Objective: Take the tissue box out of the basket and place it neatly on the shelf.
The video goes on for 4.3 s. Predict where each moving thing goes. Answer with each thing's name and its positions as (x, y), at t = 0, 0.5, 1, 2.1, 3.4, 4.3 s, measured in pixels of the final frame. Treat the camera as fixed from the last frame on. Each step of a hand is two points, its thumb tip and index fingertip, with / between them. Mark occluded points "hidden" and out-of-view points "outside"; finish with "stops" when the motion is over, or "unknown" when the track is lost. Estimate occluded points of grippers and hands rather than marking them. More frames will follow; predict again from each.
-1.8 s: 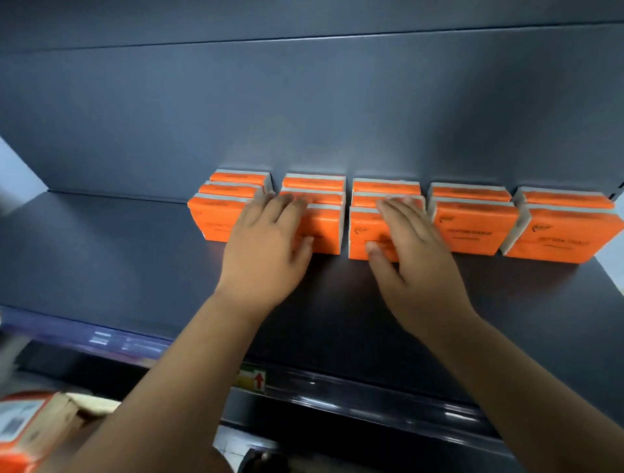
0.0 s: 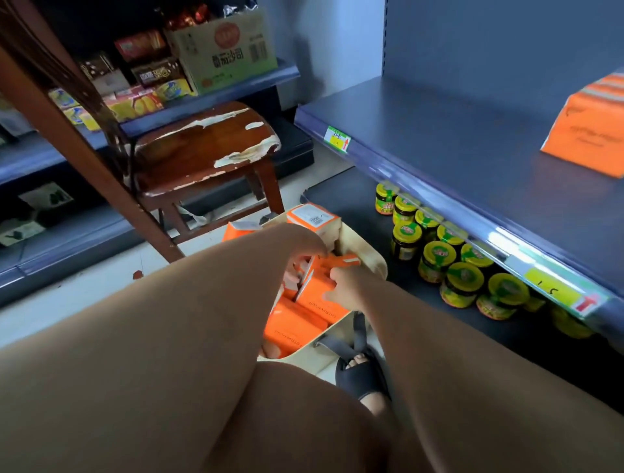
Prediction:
orange tissue pack: hidden hidden (320, 285) (399, 165) outside outside
orange tissue pack: (324, 291) (345, 276) (360, 276) (562, 124) hidden hidden
right hand: (326, 297)/(333, 276) (353, 259)/(358, 252) (370, 254)/(382, 249) (616, 157)/outside unknown

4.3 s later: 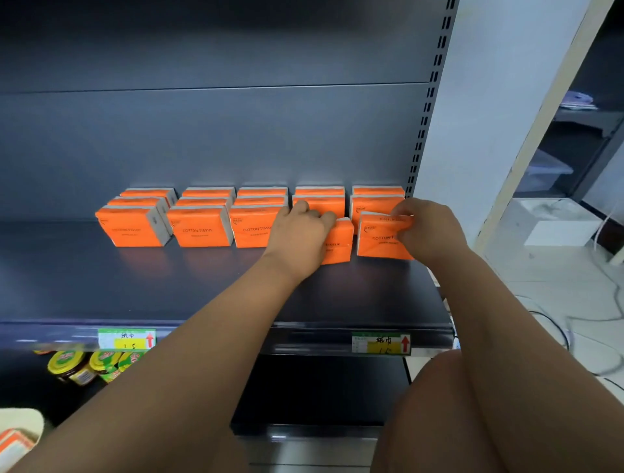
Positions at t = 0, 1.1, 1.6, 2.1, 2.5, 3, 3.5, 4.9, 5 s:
orange tissue pack: (328, 241) (326, 225) (329, 225) (321, 223) stops
orange tissue pack: (385, 237) (378, 227) (375, 225) (359, 229) stops
left hand: (314, 239)/(322, 223) (304, 223)/(320, 204) (329, 218)/(316, 206) (262, 217)/(238, 207) (72, 292)/(37, 301) outside outside outside outside
right hand: (412, 234)/(393, 214) (399, 226)/(384, 204) (385, 223)/(384, 199) (280, 231)/(289, 212) (109, 291)/(122, 257) outside outside outside outside

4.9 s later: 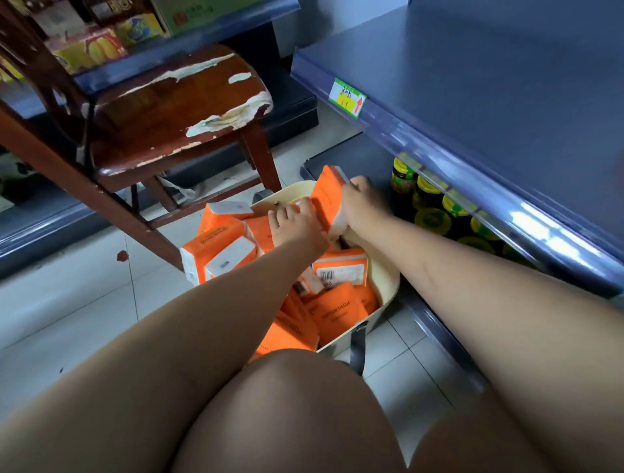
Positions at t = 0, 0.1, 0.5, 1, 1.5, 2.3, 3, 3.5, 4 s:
orange tissue pack: hidden hidden (311, 218) (344, 218) (316, 217) (376, 203) hidden hidden hidden
orange tissue pack: (330, 198) (331, 198) (340, 189) (370, 185) (365, 197) (526, 165) hidden hidden hidden
left hand: (327, 236)/(304, 202) (334, 231)/(306, 201) (299, 207)/(285, 193) (344, 225)/(323, 197) (321, 203)/(304, 204) (358, 199)/(361, 137) unknown
right hand: (345, 184)/(347, 187) (330, 182)/(348, 183) (344, 196)/(356, 195) (374, 188)/(382, 189) (364, 212)/(360, 208) (542, 209)/(588, 183) unknown

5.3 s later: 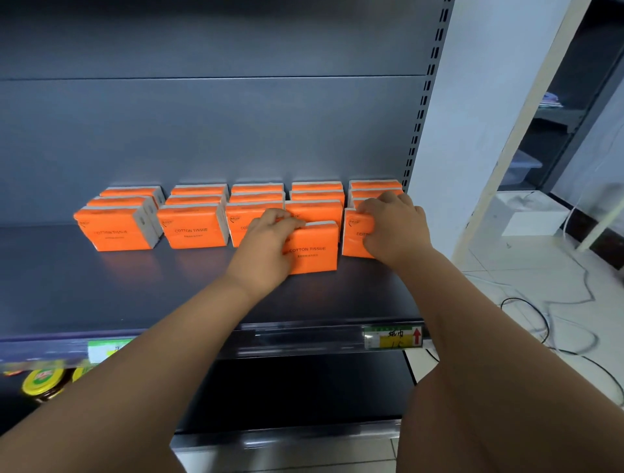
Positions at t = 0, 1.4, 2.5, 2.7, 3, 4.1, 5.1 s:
orange tissue pack: (309, 248) (321, 236) (317, 227) stops
orange tissue pack: (371, 234) (389, 230) stops
left hand: (280, 259)/(301, 225) (307, 243)/(302, 212) (291, 229)/(286, 202) (276, 223)/(266, 198) (210, 238)/(175, 207) outside outside
right hand: (375, 235)/(363, 204) (343, 240)/(338, 213) (319, 217)/(324, 192) (284, 221)/(288, 199) (228, 227)/(235, 202) outside outside

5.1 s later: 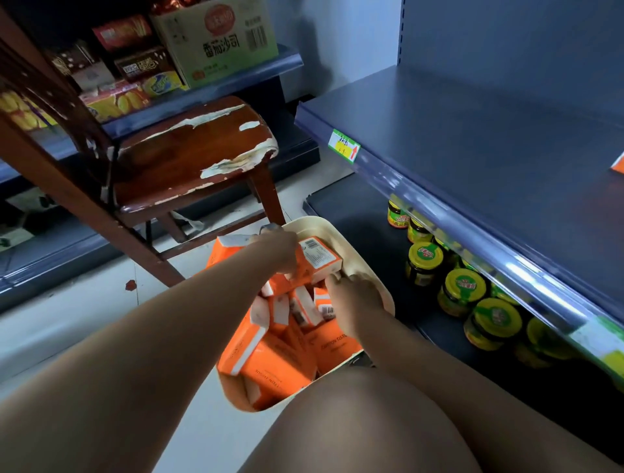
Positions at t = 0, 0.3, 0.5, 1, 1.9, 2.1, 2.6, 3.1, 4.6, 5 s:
orange tissue pack: (285, 273) (287, 267) (277, 243) (248, 247) outside outside outside outside outside outside
orange tissue pack: (330, 300) (332, 283) (328, 256) (333, 233) hidden hidden hidden outside hidden hidden
left hand: (293, 277)/(292, 244) (303, 255)/(287, 227) (279, 224)/(268, 217) (233, 241)/(223, 236) outside outside outside outside outside outside
right hand: (338, 305)/(334, 281) (348, 285)/(341, 273) (349, 263)/(343, 253) (348, 222)/(331, 189) unknown

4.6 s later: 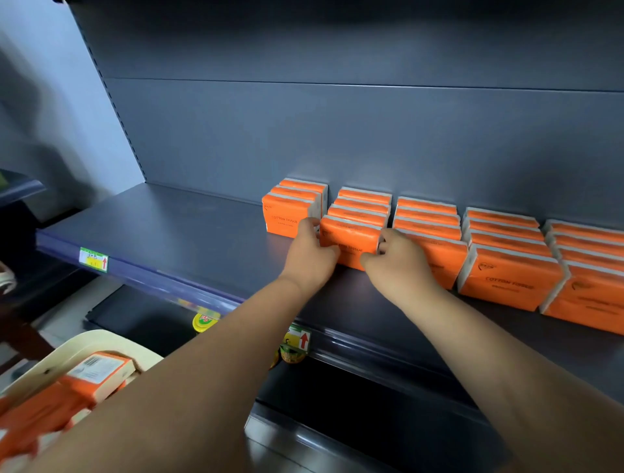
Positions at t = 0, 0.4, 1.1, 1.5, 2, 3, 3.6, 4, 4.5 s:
orange tissue pack: hidden hidden outside outside outside outside (13, 280) (133, 242) (248, 213)
orange tissue pack: hidden hidden hidden hidden hidden (69, 422) (83, 259) (206, 223) (303, 180)
left hand: (331, 251)/(323, 225) (333, 246)/(322, 232) (282, 231)/(252, 237) (89, 283)/(58, 287) outside outside outside (82, 258)/(61, 244) (228, 209)/(225, 179)
right hand: (366, 255)/(367, 248) (370, 254)/(372, 244) (296, 226)/(306, 208) (102, 278)/(128, 247) (15, 398)/(26, 397) (79, 399)/(96, 384) (114, 262)/(121, 257) (235, 221)/(235, 220) (322, 186)/(321, 183)

